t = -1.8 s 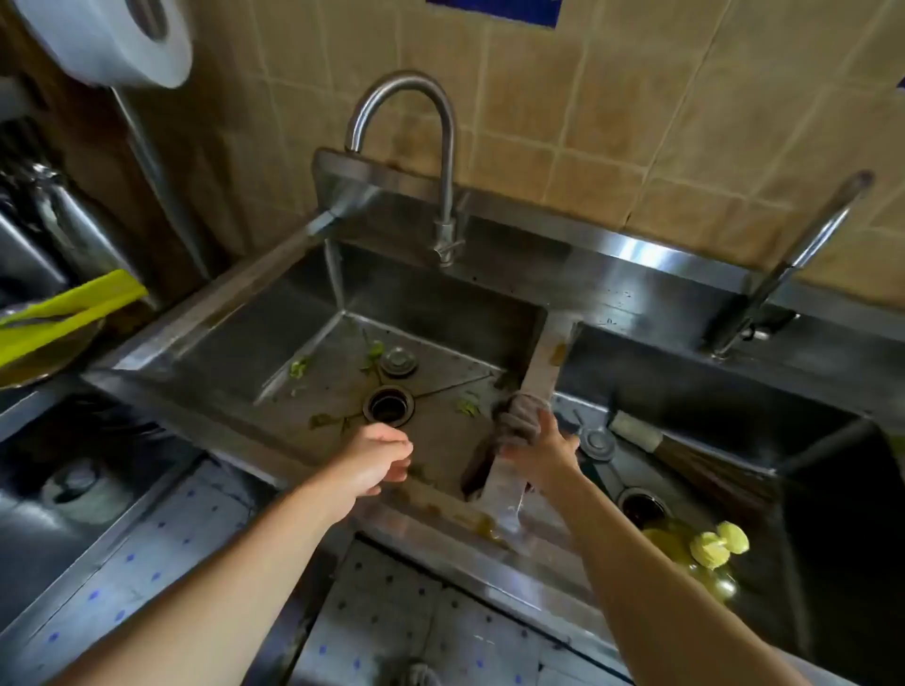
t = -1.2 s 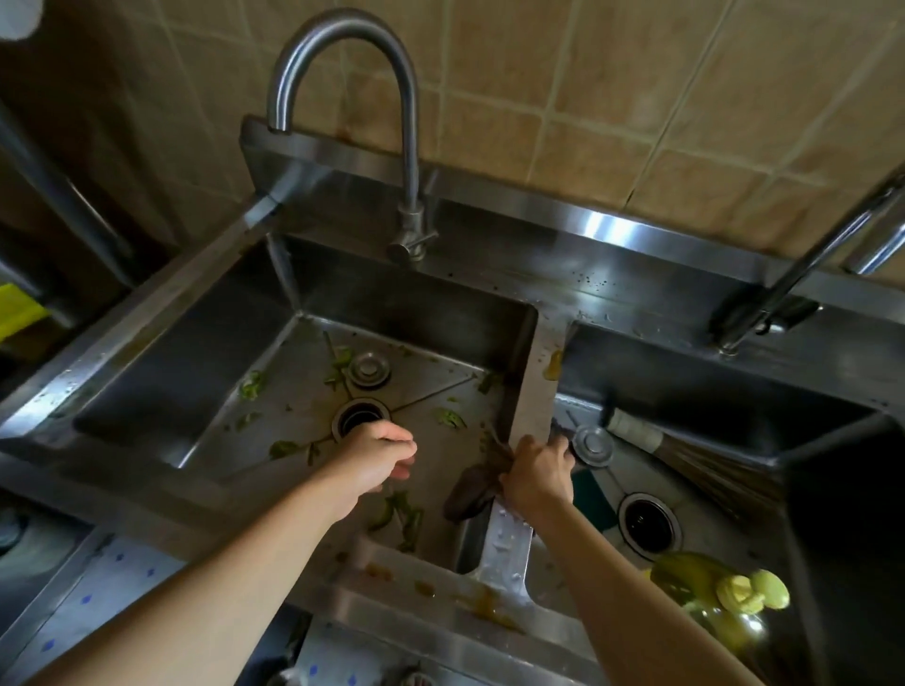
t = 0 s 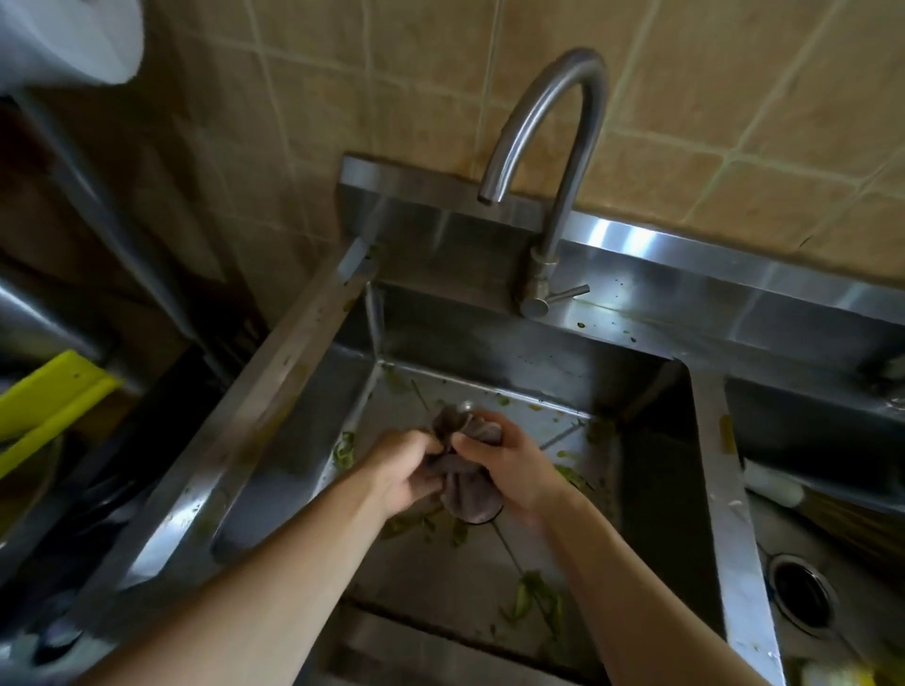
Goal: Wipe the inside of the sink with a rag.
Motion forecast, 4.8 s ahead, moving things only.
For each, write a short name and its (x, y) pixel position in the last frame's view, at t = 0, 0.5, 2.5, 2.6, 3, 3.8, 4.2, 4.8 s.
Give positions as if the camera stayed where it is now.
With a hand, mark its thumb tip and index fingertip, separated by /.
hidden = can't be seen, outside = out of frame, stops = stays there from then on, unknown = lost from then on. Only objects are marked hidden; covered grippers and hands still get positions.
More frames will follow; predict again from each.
gray-brown rag: (467, 464) (450, 419) (380, 404) (394, 420) (437, 441) (444, 475) (386, 440) (349, 441)
left hand: (436, 453)/(455, 439) (387, 420)/(381, 401) unknown
right hand: (452, 443)/(454, 430) (455, 408)/(457, 391) (376, 413)/(364, 394) (390, 435)/(376, 418) (446, 443)/(424, 421) (456, 478)/(441, 459) (388, 456)/(381, 430) (348, 459)/(340, 448)

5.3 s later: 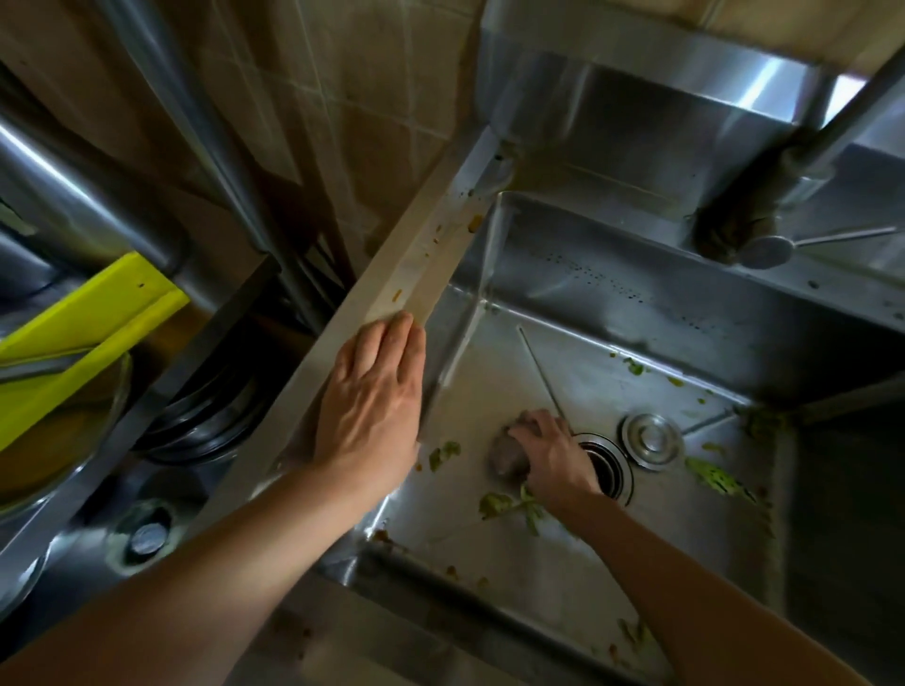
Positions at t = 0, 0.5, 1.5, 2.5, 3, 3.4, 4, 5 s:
gray-brown rag: (512, 451) (467, 454) (487, 498) (543, 499) (645, 661) (579, 529) (720, 607) (644, 515)
green vegetable scraps: (581, 475) (581, 475) (581, 475) (581, 475) (581, 475) (603, 488) (602, 472) (602, 472)
left hand: (398, 446)/(404, 340) (384, 415)/(395, 344) (374, 479)/(383, 383) (491, 485)/(523, 422) (526, 527)/(555, 482) (509, 533)/(532, 498) (529, 503)/(551, 475) (530, 489)/(549, 460)
right hand: (527, 460)/(508, 424) (466, 469)/(456, 448) (487, 527)/(471, 496) (561, 521)/(539, 498) (645, 672)/(607, 649) (609, 574)/(596, 544) (752, 611)/(757, 585) (663, 506)/(671, 494)

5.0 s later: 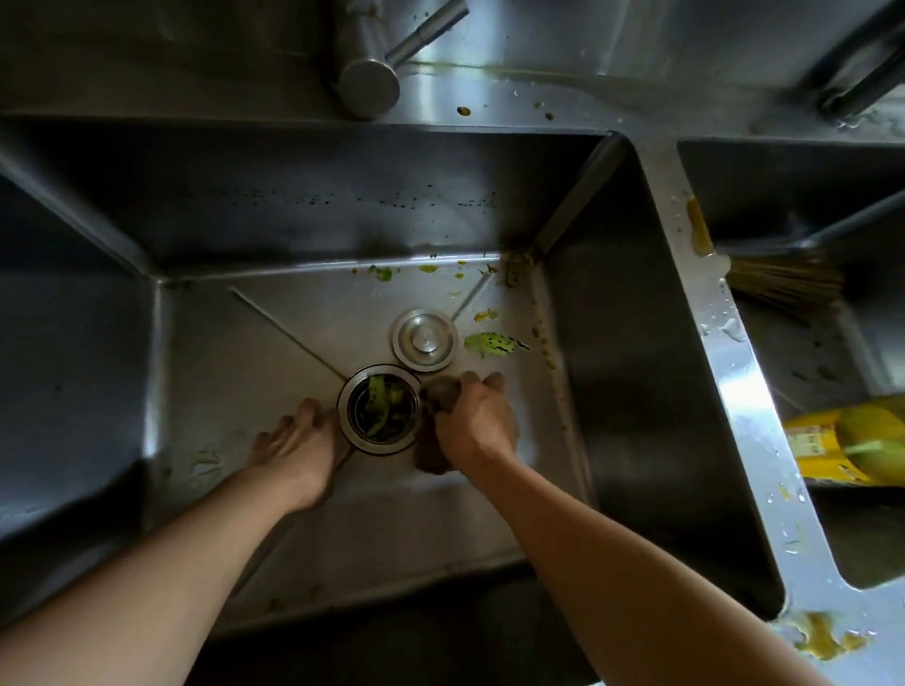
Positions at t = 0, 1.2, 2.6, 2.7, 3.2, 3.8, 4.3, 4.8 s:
gray-brown rag: (443, 421) (496, 378) (473, 371) (486, 361) (539, 314) (408, 368) (514, 270) (405, 358)
round metal drain cover: (424, 339) (436, 340) (365, 342) (352, 323) (319, 312) stops
left hand: (322, 467)/(336, 421) (432, 373)/(437, 296) (397, 383)/(351, 310) (379, 356)/(332, 291) (345, 336)/(294, 285) (304, 395)/(297, 361) (299, 369)/(289, 349) (298, 377)/(294, 353)
right hand: (454, 405)/(460, 386) (503, 374)/(501, 351) (490, 368)/(479, 343) (505, 354)/(494, 329) (546, 320)/(545, 298) (418, 376)/(404, 354) (522, 278)/(529, 250) (415, 373)/(392, 350)

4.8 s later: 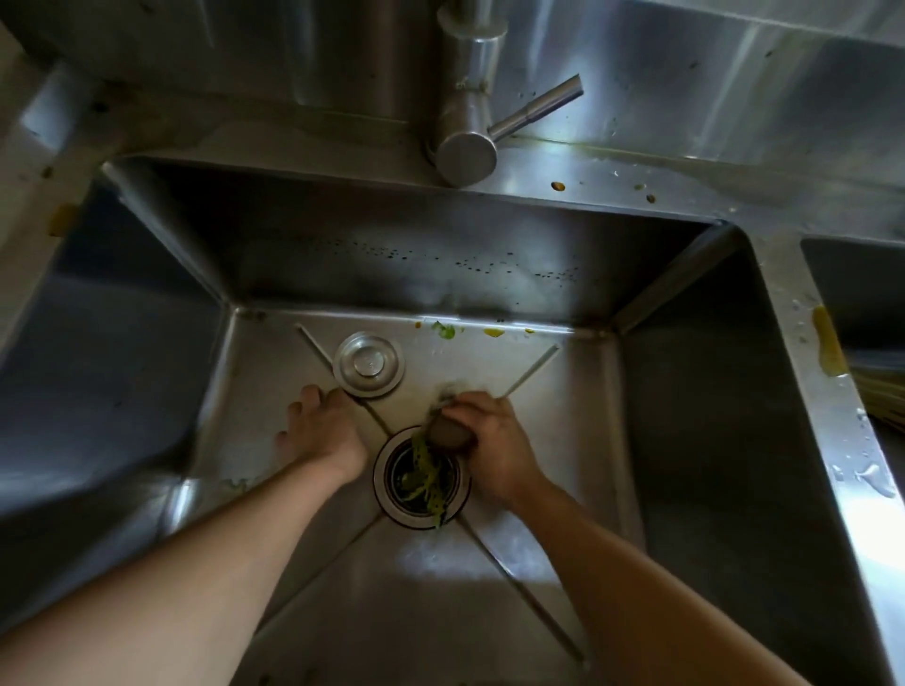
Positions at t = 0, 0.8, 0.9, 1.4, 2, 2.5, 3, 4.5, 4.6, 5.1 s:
gray-brown rag: (451, 427) (429, 378) (422, 411) (539, 443) (473, 455) (536, 455) (545, 468) stops
metal sink strainer basket: (421, 478) (421, 478) (421, 478) (421, 478) (421, 478) (421, 478) (421, 478) (427, 474) (425, 472) (447, 427)
green vegetable scraps: (423, 477) (423, 477) (423, 477) (423, 477) (423, 477) (423, 477) (423, 477) (429, 467) (427, 464) (448, 414)
left hand: (339, 429)/(340, 402) (332, 435)/(332, 396) (328, 440)/(331, 399) (340, 485)/(347, 434) (327, 502)/(343, 449) (324, 502)/(336, 446) (316, 509)/(328, 453) (395, 461)/(400, 453) (395, 455)/(398, 450) (390, 419)/(391, 411)
right hand: (459, 446)/(438, 416) (445, 377)/(421, 354) (439, 414)/(412, 395) (564, 437)/(552, 412) (503, 463)/(479, 433) (529, 482)/(547, 431) (456, 492)/(447, 469) (464, 496)/(472, 494) (468, 486)/(477, 473) (416, 518)/(485, 392)

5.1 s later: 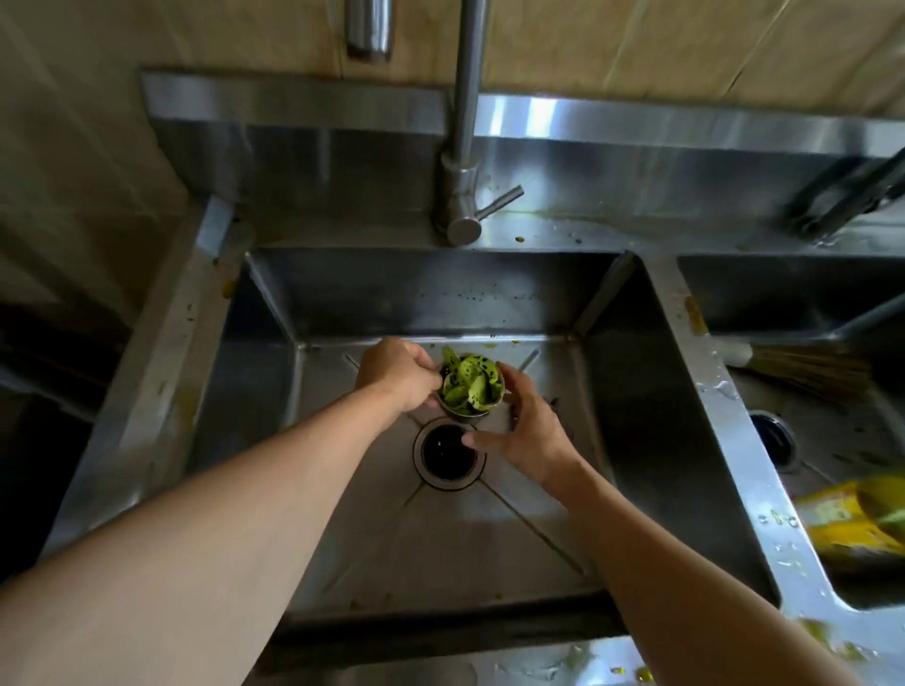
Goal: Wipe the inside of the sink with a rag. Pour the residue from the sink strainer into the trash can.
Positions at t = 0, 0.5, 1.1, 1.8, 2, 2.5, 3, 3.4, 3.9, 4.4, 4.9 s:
metal sink strainer basket: (470, 389) (557, 380) outside outside outside outside outside outside outside outside outside
green vegetable scraps: (470, 382) (554, 368) outside outside outside outside outside outside outside outside outside
left hand: (435, 384)/(437, 375) (511, 354)/(516, 360) (783, 446)/(792, 453) outside outside outside outside outside outside outside outside
right hand: (458, 442)/(491, 365) (519, 425)/(564, 364) outside outside outside outside outside outside outside outside outside

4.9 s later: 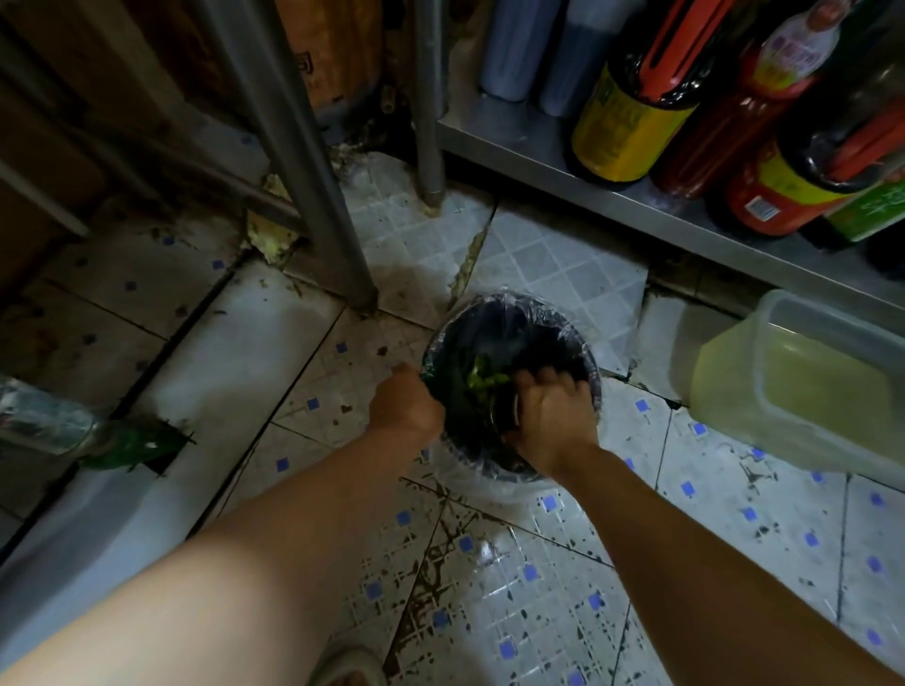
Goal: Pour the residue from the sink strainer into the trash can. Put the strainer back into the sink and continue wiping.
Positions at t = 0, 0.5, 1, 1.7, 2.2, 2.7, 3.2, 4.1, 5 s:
metal sink strainer basket: (511, 406) (525, 395) (607, 385) hidden hidden hidden hidden hidden hidden
left hand: (431, 399)/(401, 370) (437, 384)/(402, 360) (441, 377)/(425, 351) unknown
right hand: (504, 427)/(515, 372) (522, 415)/(542, 358) (570, 451)/(613, 335) unknown

